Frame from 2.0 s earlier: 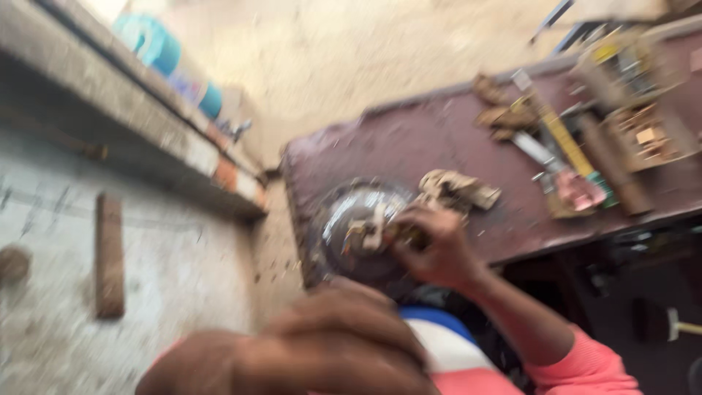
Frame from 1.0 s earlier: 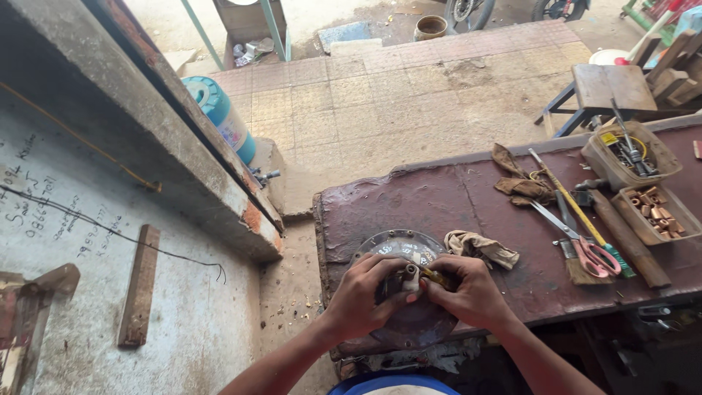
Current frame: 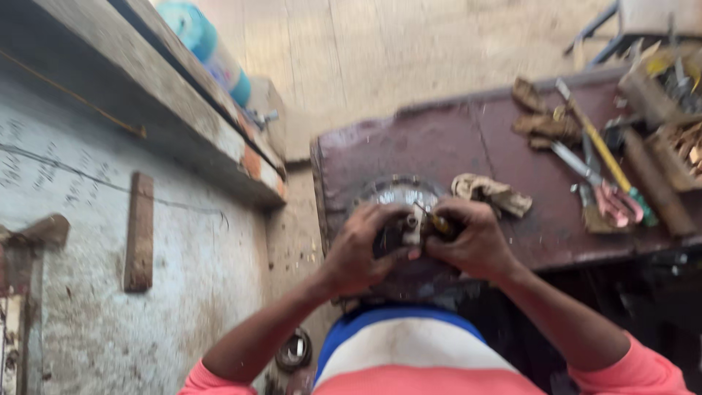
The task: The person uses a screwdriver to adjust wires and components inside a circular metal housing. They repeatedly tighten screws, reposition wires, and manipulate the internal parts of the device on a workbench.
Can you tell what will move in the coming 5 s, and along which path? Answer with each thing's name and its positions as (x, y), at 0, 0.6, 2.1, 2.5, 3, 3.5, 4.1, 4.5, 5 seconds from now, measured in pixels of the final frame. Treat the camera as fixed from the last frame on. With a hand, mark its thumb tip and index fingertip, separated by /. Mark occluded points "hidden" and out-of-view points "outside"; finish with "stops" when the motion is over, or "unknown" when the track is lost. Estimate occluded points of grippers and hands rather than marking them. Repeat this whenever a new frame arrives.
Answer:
round metal fan motor housing: (400, 234) (403, 239) (417, 231) (396, 246) (395, 248) (378, 247) (399, 240) stops
small yellow screwdriver: (438, 223) (435, 229) (523, 221) (555, 195) (527, 230) (517, 223) stops
white plastic clip: (414, 226) (409, 236) (510, 246) (540, 186) stops
left hand: (413, 255)/(405, 212) (410, 263)/(407, 216) (496, 268)/(519, 226) (370, 238)/(367, 224) (370, 266)/(371, 257) (342, 257)/(347, 236) (357, 257)/(352, 250) (359, 253)/(357, 229) (376, 261)/(369, 248)
right hand: (426, 240)/(432, 225) (423, 244)/(428, 227) (524, 254)/(494, 226) (530, 180)/(552, 169) (519, 214)/(537, 196) (612, 197)/(627, 182) (597, 192)/(602, 185) (587, 208)/(591, 200) (393, 261)/(389, 239)

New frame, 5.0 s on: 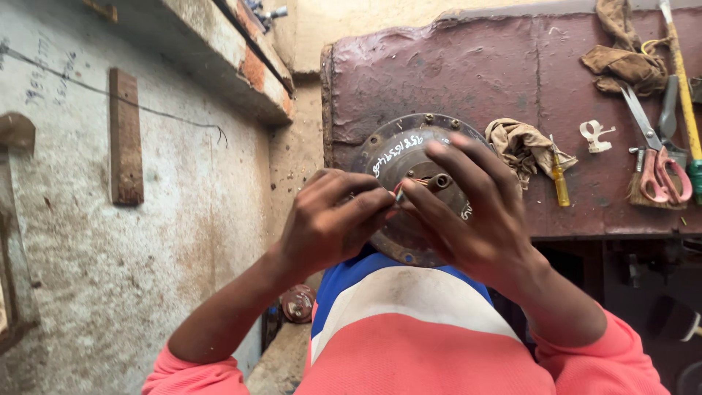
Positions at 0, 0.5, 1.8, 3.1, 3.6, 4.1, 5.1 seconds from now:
left hand: (392, 211)/(387, 197) (389, 220)/(401, 203) (442, 234)/(461, 221) (439, 201)/(446, 194) (440, 194)/(451, 184) (455, 306)/(492, 287) (380, 240)/(377, 227)
right hand: (413, 214)/(413, 189) (433, 234)/(433, 206) (430, 209)/(442, 201) (431, 206)/(442, 197) (431, 208)/(443, 200) (441, 223)/(453, 205) (435, 243)/(447, 242)

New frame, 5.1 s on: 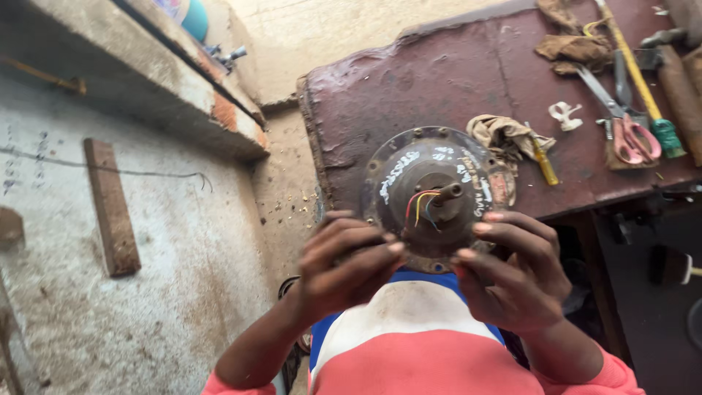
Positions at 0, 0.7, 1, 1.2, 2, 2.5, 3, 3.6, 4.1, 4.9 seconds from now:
left hand: (402, 254)/(399, 242) (426, 192)/(450, 181) (446, 190)/(455, 172) (447, 194)/(453, 173) (438, 226)/(451, 212) (431, 227)/(438, 214) (444, 217)/(428, 192) (449, 213)/(455, 204) (459, 209)/(456, 196) (458, 211)/(466, 187)
right hand: (456, 245)/(468, 242) (528, 240)/(540, 232) (522, 232)/(538, 222) (476, 215)/(493, 190) (481, 225)/(488, 206) (480, 216)/(483, 200) (466, 229)/(472, 199) (480, 189)/(465, 179) (482, 199)/(481, 172) (494, 206)/(483, 186)

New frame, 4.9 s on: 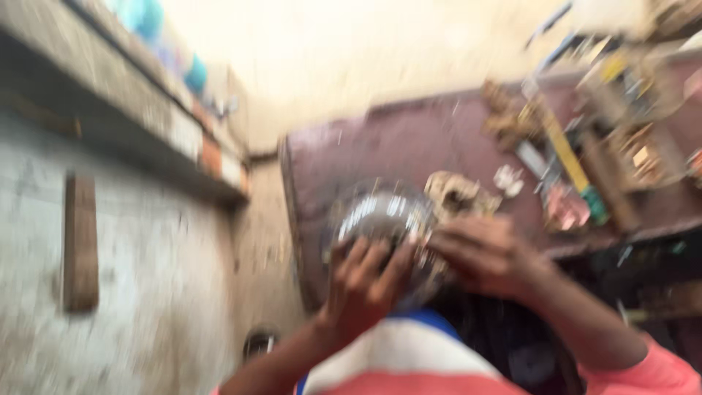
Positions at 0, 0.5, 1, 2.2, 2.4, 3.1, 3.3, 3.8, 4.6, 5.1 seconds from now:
left hand: (406, 260)/(412, 239) (415, 257)/(415, 242) (418, 257)/(413, 237) (399, 259)/(389, 232) (398, 257)/(390, 231) outside outside outside (394, 382)/(467, 372) (391, 261)/(401, 226)
right hand: (439, 258)/(427, 239) (436, 258)/(426, 238) (432, 249)/(433, 230) (421, 255)/(431, 245) (414, 260)/(422, 251) (410, 252)/(416, 241) (408, 253)/(415, 242) (405, 252)/(410, 241) (412, 260)/(417, 246) (411, 260)/(412, 248)

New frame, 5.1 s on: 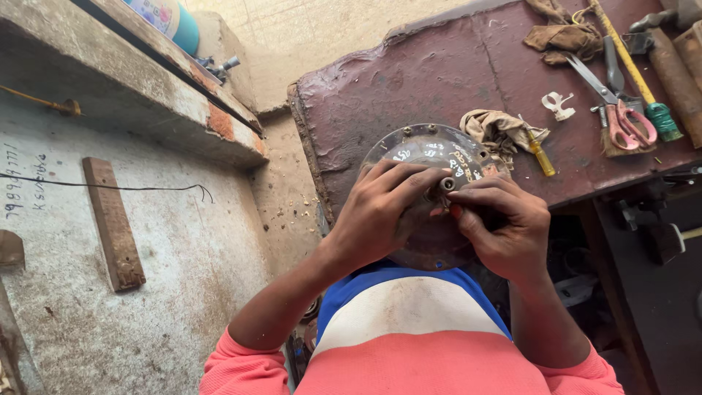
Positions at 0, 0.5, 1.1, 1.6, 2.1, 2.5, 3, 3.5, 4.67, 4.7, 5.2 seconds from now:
left hand: (435, 208)/(445, 169) (437, 206)/(448, 170) (441, 205)/(447, 171) (438, 206)/(445, 174) (436, 208)/(443, 175) (435, 207)/(444, 175) (424, 221)/(434, 179) (434, 197)/(425, 176) (437, 200)/(428, 183) (438, 200)/(429, 183) (454, 218)/(444, 196)
right hand: (456, 205)/(457, 192) (453, 216)/(459, 194) (457, 203)/(461, 188) (450, 203)/(457, 193) (450, 202)/(456, 192) (449, 207)/(455, 196) (438, 208)/(443, 197) (548, 148)/(551, 139) (526, 152)/(536, 139) (527, 152)/(537, 139) (540, 165)/(552, 155)

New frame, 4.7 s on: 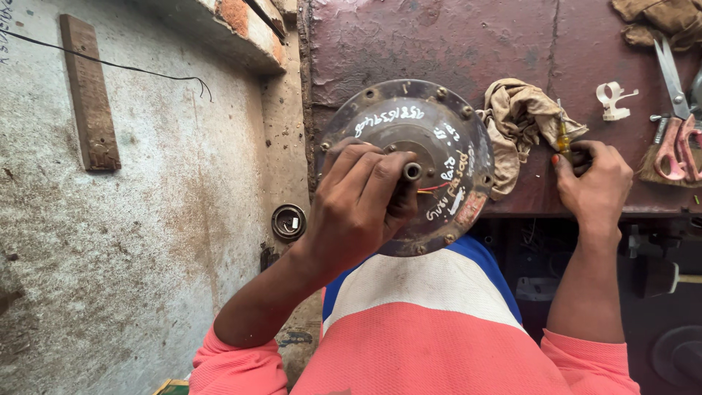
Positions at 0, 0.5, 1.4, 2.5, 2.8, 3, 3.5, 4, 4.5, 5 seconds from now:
small yellow screwdriver: (563, 137) (574, 151) (574, 232) (482, 153) (561, 139) (488, 213) (442, 235) (437, 242) (434, 237) (447, 202)
left hand: (415, 177)/(409, 156) (428, 203)/(424, 174) (423, 195)/(429, 185) (448, 193)/(444, 164) (423, 201)/(426, 160) (420, 191)/(424, 158) (404, 183)/(408, 158) (404, 181)/(409, 155) (399, 179)/(405, 153) (403, 162)/(404, 126)
right hand: (553, 144)/(571, 133) (562, 163)/(580, 155) (606, 247)/(614, 216) (575, 218)/(502, 155) (589, 150)/(569, 121) (528, 241)/(523, 205) (437, 240)/(446, 213) (431, 239)/(442, 218) (423, 235)/(437, 219) (440, 204)/(442, 182)

